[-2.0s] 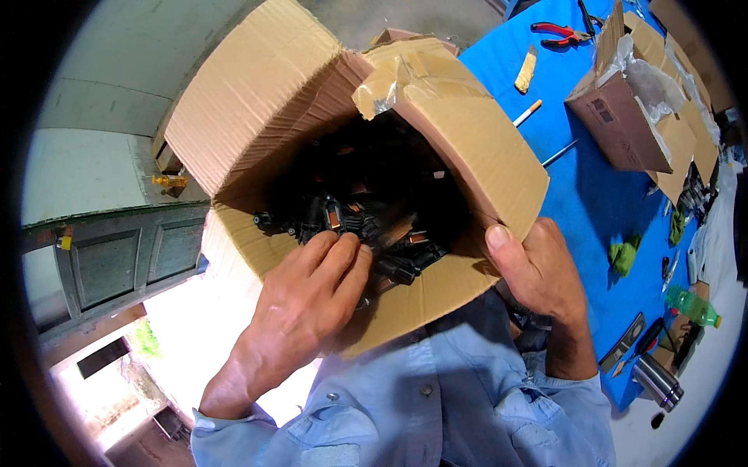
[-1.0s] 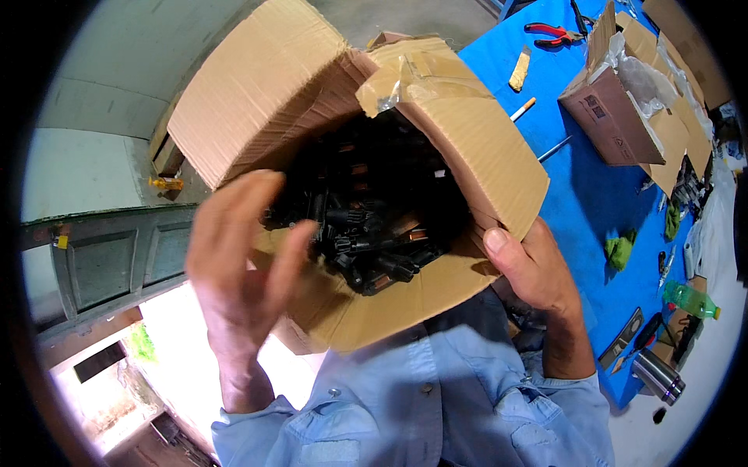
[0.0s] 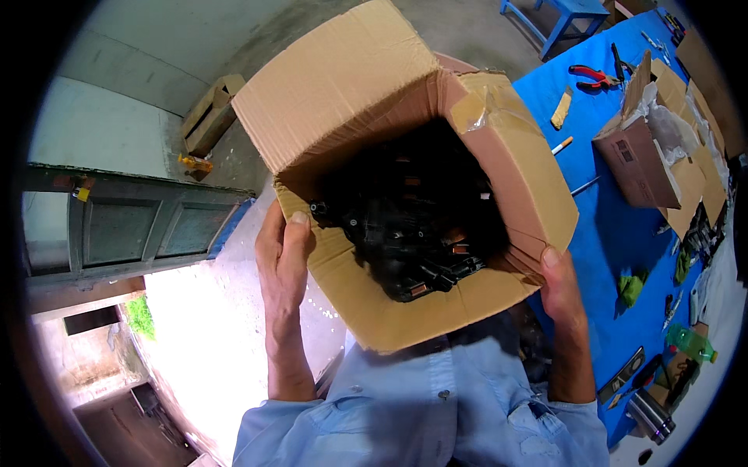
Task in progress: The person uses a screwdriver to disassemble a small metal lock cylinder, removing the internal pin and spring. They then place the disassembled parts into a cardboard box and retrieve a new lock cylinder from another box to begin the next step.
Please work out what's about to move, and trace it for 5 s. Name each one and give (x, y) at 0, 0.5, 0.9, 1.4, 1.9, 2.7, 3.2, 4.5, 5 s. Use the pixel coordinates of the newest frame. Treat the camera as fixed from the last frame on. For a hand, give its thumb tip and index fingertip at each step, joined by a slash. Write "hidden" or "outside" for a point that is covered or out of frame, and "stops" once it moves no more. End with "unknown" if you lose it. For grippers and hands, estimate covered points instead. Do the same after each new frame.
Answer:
open cardboard box of black parts: (403, 198) (404, 202) (405, 203) (453, 222) (707, 245) (717, 277) (701, 270) (704, 286) (704, 286)
left hand: (299, 213)/(310, 205) (298, 217)/(309, 211) (303, 221)/(304, 211) (267, 214)/(271, 204) unknown
right hand: (544, 250)/(522, 215) (531, 267)/(518, 244) (517, 280)/(506, 256) (501, 288)/(493, 264) unknown

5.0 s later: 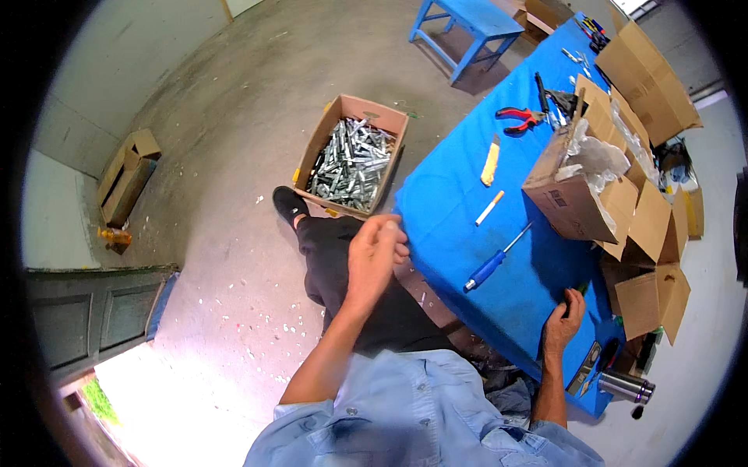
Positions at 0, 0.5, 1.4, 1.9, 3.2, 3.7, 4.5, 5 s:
black and silver lock cylinder with pin: hidden hidden hidden hidden hidden (348, 177) (327, 249) (415, 291)
left hand: (393, 224)/(401, 221) (385, 222)/(394, 224) (176, 277)/(193, 278) (254, 189)/(270, 195) (247, 190)/(266, 204) (250, 198)/(265, 203) (331, 273)/(312, 256) (420, 315)/(413, 300)
right hand: (566, 306)/(567, 293) (533, 294)/(539, 273) (474, 340)/(475, 328) (354, 281)/(350, 271) (351, 183)/(358, 178) (343, 183)/(345, 185) (323, 295)/(316, 284) (433, 311)/(419, 295)

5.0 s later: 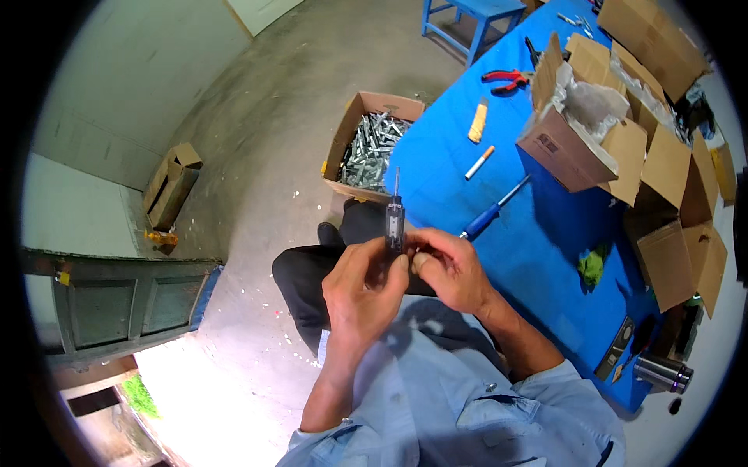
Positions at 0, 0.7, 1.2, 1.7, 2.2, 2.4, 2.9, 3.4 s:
black and silver lock cylinder with pin: (395, 236) (460, 240) (477, 234) (514, 226) (528, 223) (526, 219) stops
blue-handled screwdriver: (496, 208) (496, 208) (496, 208) (496, 208) (473, 213) (462, 232) (489, 264) (489, 265)
left hand: (400, 259)/(390, 242) (460, 261)/(453, 247) (476, 257)/(471, 240) (472, 228)/(464, 210) (465, 233)/(457, 221) (446, 256)/(440, 240) (465, 297)/(475, 272) (462, 299)/(477, 272)
right hand: (417, 258)/(402, 243) (473, 234)/(444, 218) (488, 229)/(459, 216) (525, 202)/(495, 198) (538, 200)/(510, 192) (536, 197)/(506, 189) (534, 200)/(501, 197) (535, 198)/(500, 199)

